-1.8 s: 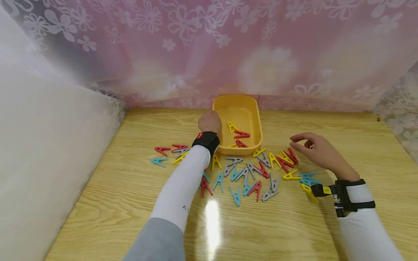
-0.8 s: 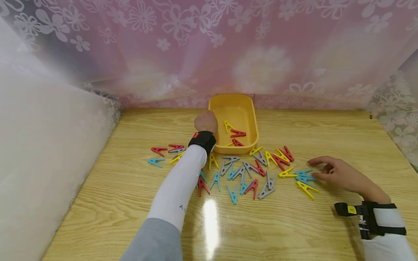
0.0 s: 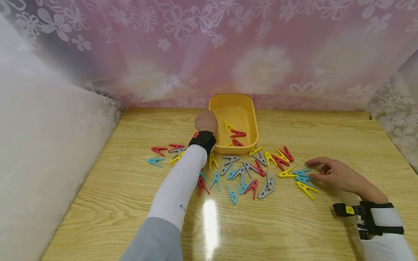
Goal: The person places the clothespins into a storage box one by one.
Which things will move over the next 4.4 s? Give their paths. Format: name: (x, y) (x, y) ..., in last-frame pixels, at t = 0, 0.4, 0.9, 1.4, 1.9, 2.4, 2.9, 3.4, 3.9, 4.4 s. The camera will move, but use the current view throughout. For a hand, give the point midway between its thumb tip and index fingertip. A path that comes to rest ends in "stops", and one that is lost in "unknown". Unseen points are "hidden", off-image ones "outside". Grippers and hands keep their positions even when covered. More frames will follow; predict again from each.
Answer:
blue clothespin: (301, 173) (298, 170) (300, 169) (284, 144) (246, 129) (221, 141) stops
right hand: (309, 169) (308, 167) (309, 168) (294, 146) (255, 132) (240, 132) (252, 133) (278, 136) (302, 149) (312, 169)

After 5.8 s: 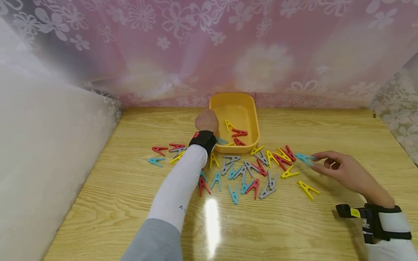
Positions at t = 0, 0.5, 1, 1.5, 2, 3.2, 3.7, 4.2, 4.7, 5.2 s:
blue clothespin: (304, 158) (267, 130) (242, 127) (228, 141) stops
yellow clothespin: (307, 188) (307, 188) (307, 188) (307, 188) (307, 188) (307, 188) (307, 188) (309, 188) (310, 185) (296, 153)
right hand: (313, 162) (275, 136) (251, 131) (251, 133) (276, 135) (314, 169) (316, 188) (317, 195) (316, 191) (303, 160)

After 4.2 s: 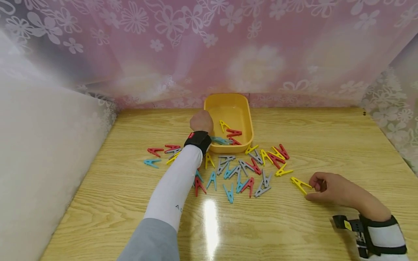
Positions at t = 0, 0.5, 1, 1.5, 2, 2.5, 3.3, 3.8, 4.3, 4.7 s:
yellow clothespin: (300, 185) (302, 182) (288, 151) (259, 129) (245, 125) (236, 140) stops
right hand: (310, 193) (309, 189) (296, 158) (265, 137) (251, 131) (253, 130) (282, 140) (282, 146) stops

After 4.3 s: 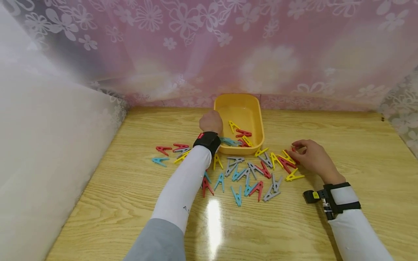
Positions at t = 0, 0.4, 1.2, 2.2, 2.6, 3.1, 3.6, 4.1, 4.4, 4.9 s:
red clothespin: (294, 150) (295, 150) (279, 124) (247, 133) stops
yellow clothespin: (294, 175) (294, 175) (294, 175) (294, 175) (294, 175) (294, 175) (294, 175) (295, 164) (286, 142) (265, 126)
right hand: (292, 149) (292, 152) (276, 124) (268, 125) (290, 139) (303, 164) (299, 174) (303, 166) (293, 147) (272, 131)

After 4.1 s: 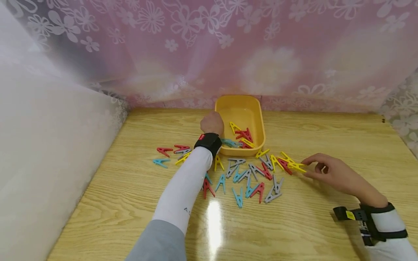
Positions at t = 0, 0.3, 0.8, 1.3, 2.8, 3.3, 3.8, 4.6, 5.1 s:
yellow clothespin: (296, 166) (287, 143) (266, 128) (230, 135) stops
yellow clothespin: (287, 158) (287, 158) (287, 158) (287, 158) (285, 154) (286, 153) (290, 139) (252, 119) (239, 130)
right hand: (304, 168) (294, 148) (273, 132) (256, 129) (282, 154) (284, 155) (287, 140) (252, 120) (259, 126)

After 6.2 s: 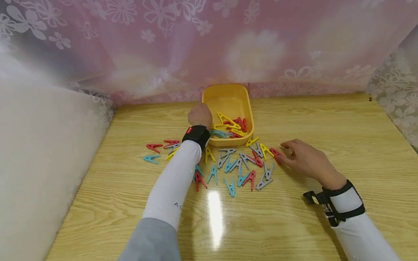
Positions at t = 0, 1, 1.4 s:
red clothespin: (277, 155) (268, 121) hidden
right hand: (281, 151) (275, 128) unknown

